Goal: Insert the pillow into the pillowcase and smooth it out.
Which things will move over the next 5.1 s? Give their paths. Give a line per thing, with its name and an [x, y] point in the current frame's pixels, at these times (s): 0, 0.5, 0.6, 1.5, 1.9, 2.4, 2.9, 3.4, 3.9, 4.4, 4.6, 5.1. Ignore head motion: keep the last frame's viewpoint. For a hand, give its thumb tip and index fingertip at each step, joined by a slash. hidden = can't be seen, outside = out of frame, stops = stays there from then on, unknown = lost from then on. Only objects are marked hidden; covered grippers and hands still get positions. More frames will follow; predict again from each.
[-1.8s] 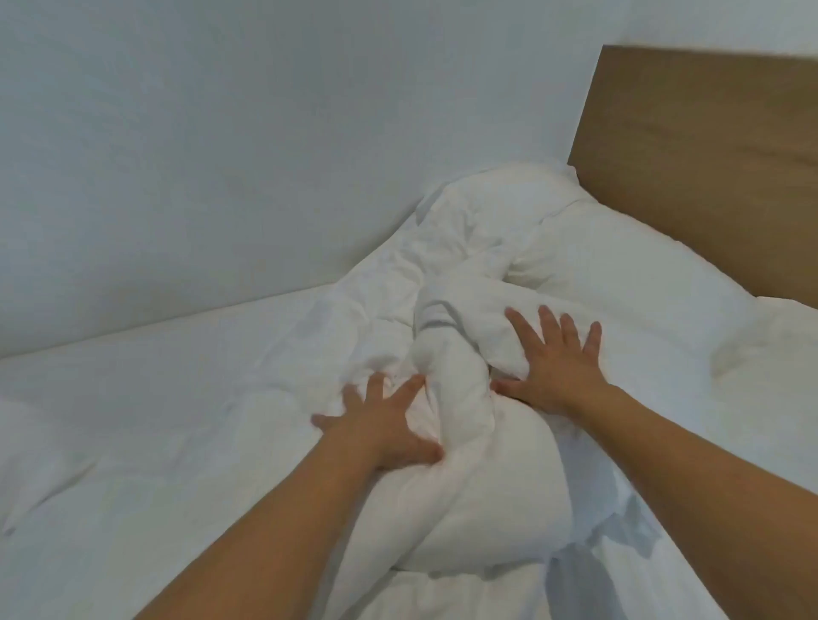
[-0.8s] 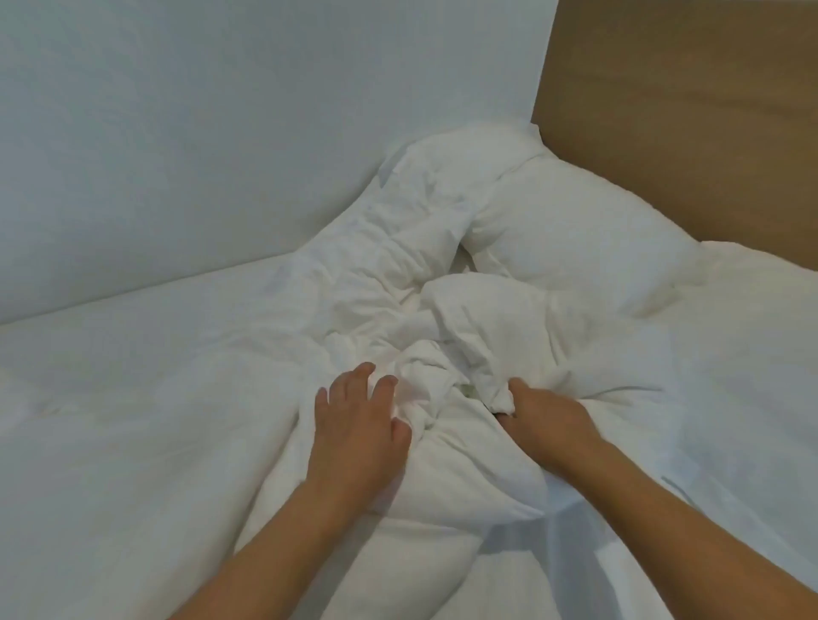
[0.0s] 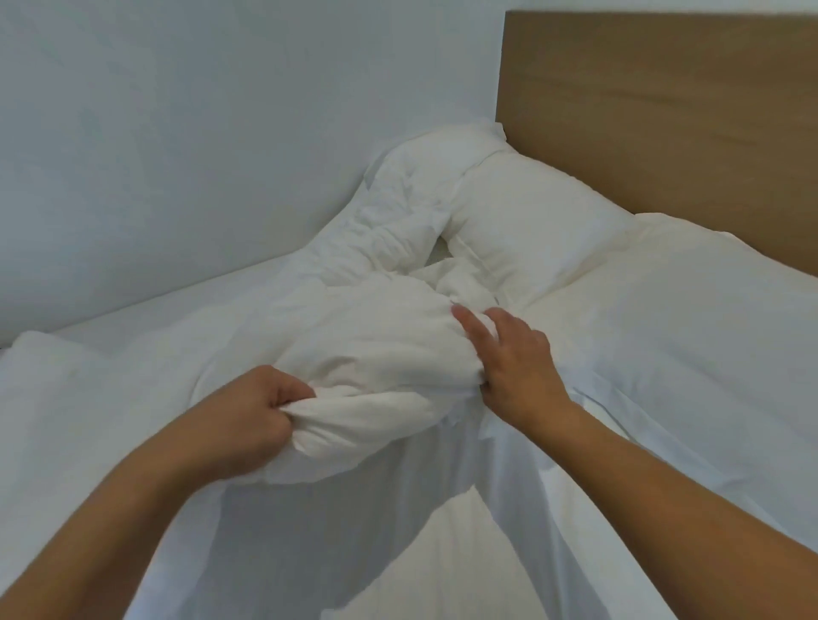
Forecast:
white duvet: [358, 364] [389, 386] [420, 420] [559, 482] [438, 465] [437, 495] [404, 510] [400, 482] [409, 575] [367, 602] [360, 597] [349, 524]
left hand: [278, 425]/[315, 437] [195, 339]/[190, 309] [266, 387]/[265, 369] [486, 447]/[454, 439] [447, 610]/[444, 541] [446, 616]/[383, 594] outside outside/[427, 554] outside outside outside outside
right hand: [478, 379]/[462, 308] [598, 296]/[590, 233] [585, 388]/[607, 309] outside/[787, 381] outside outside/[679, 616] outside/[561, 599] outside/[565, 619] outside outside outside outside

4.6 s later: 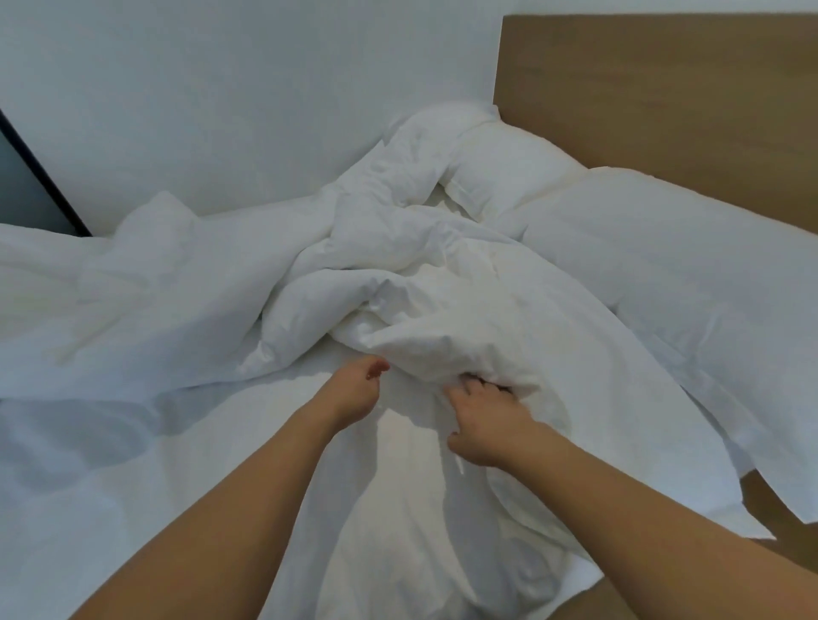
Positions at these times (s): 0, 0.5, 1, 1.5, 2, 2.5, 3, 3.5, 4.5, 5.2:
white duvet: [364, 288] [357, 293] [364, 277] [321, 363] [402, 357] [452, 304] [413, 277] [385, 272] [412, 220] [397, 234]
left hand: [372, 376]/[388, 365] [386, 374]/[393, 342] [340, 287]/[347, 273] [317, 516]/[323, 488] [480, 480]/[455, 476] [475, 315]/[463, 331] [460, 313]/[451, 316] [393, 237]/[366, 203] [405, 206]/[402, 208] [359, 221]/[363, 226]
right hand: [454, 429]/[449, 386] [468, 372]/[469, 369] [503, 329]/[490, 340] [462, 402]/[463, 412] [610, 385]/[656, 356] [676, 259]/[669, 254] [565, 293]/[560, 283] [455, 218]/[455, 206] [453, 170]/[463, 158] [427, 197]/[450, 205]

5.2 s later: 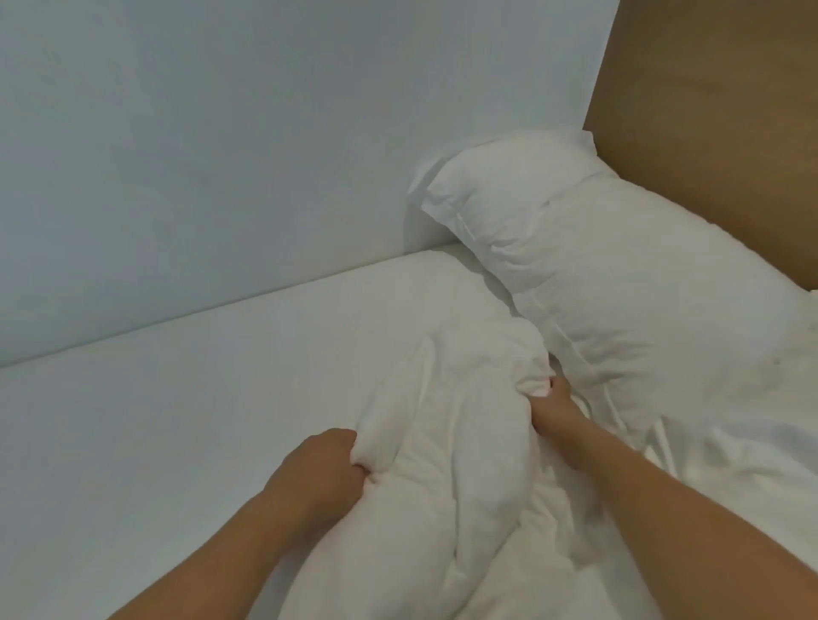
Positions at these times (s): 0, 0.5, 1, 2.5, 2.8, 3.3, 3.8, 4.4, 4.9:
white duvet: [441, 486] [375, 361] [387, 406] [236, 396] [229, 407] [209, 407] [230, 420] [19, 527] [33, 475]
left hand: [357, 473]/[367, 473] [309, 258]/[309, 222] [363, 368]/[341, 339] [152, 355]/[151, 342] [161, 361]/[159, 347] [149, 359]/[129, 348] [178, 393]/[155, 373] outside outside
right hand: [499, 384]/[538, 375] [420, 327]/[430, 283] [432, 403]/[441, 369] [271, 360]/[278, 329] [273, 360]/[280, 330] [272, 359]/[281, 331] [266, 357]/[276, 329] [10, 408]/[32, 447] [46, 441]/[80, 404]

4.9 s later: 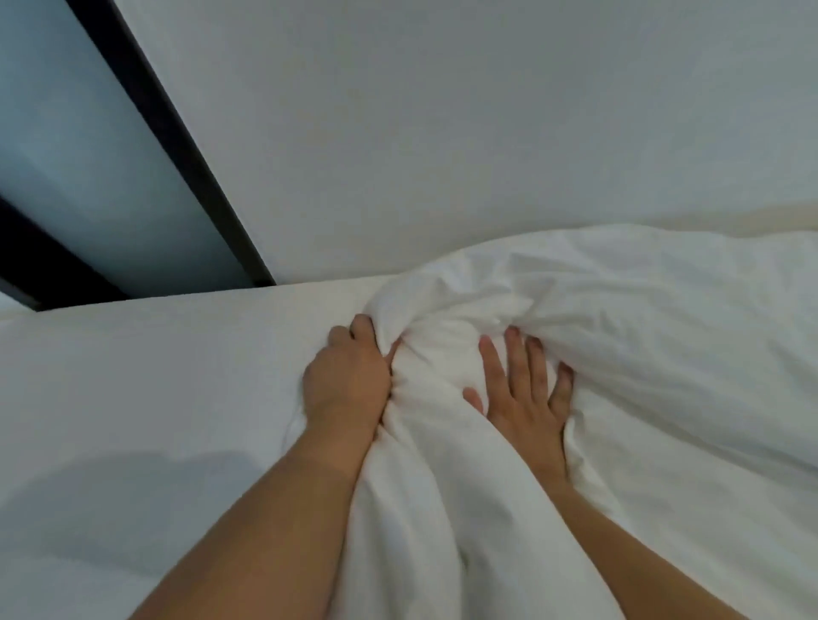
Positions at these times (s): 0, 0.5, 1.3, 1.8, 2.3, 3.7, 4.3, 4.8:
white duvet: [460, 447] [438, 421] [451, 440] [454, 432] [436, 436] outside hidden outside
left hand: [399, 333]/[361, 333] [389, 321]/[360, 344] [386, 330]/[355, 344] [389, 328]/[354, 343] [386, 327]/[355, 340] outside unknown
right hand: [464, 400]/[482, 352] [468, 396]/[486, 343] [467, 396]/[486, 343] [468, 393]/[488, 344] [472, 384]/[492, 338] [621, 185]/[585, 207] [605, 424]/[561, 406] [587, 464]/[549, 470]

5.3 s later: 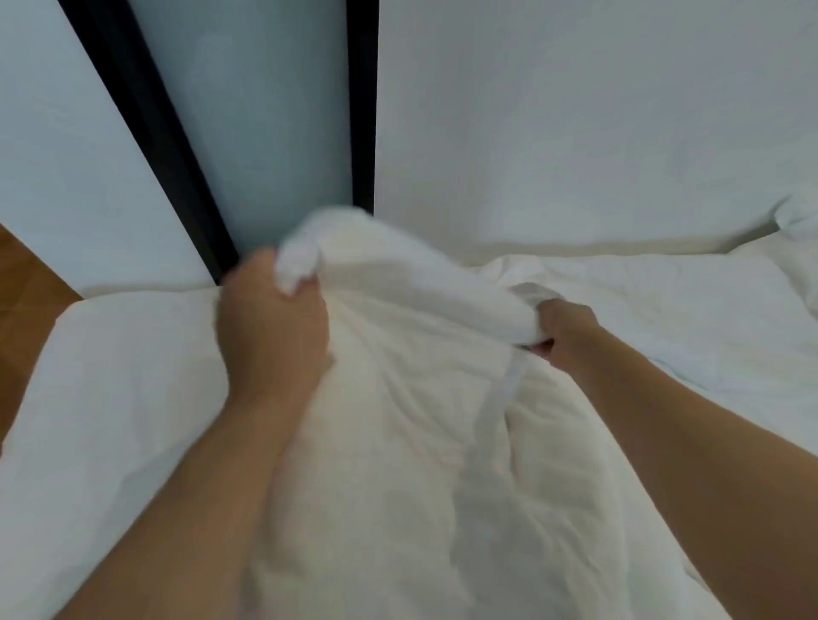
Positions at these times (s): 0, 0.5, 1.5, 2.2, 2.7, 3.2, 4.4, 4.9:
white duvet: [447, 435] [414, 456] [279, 433] [245, 411] [283, 383] [281, 405] [318, 394] [311, 398]
left hand: [310, 278]/[307, 292] [363, 425]/[378, 406] [223, 400]/[192, 372] [163, 386]/[142, 393] [244, 352]/[232, 328] [247, 381]/[240, 360] unknown
right hand: [529, 314]/[534, 307] [436, 331]/[460, 315] [291, 340]/[318, 294] [290, 383]/[295, 345] [299, 381]/[298, 344] [293, 344]/[305, 325] [342, 396]/[352, 369] [350, 387]/[354, 361]

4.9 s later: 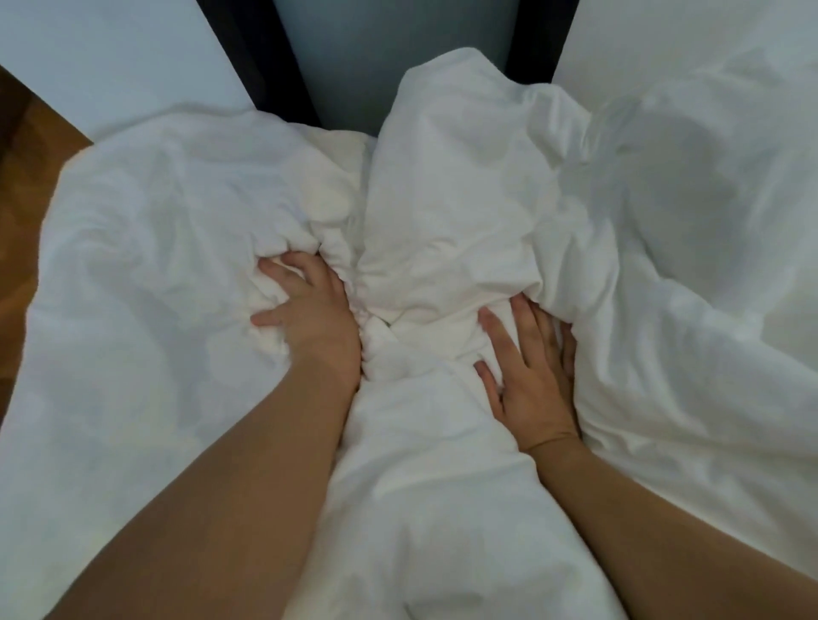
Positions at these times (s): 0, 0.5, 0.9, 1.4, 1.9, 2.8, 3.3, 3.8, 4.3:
white duvet: [415, 352] [427, 379] [462, 469] outside outside outside outside outside hidden
left hand: [315, 307]/[295, 270] [413, 469]/[394, 414] [421, 427]/[404, 381] outside outside outside outside outside unknown
right hand: [481, 353]/[489, 308] [488, 339]/[492, 303] [561, 433]/[545, 389] outside outside outside outside outside unknown

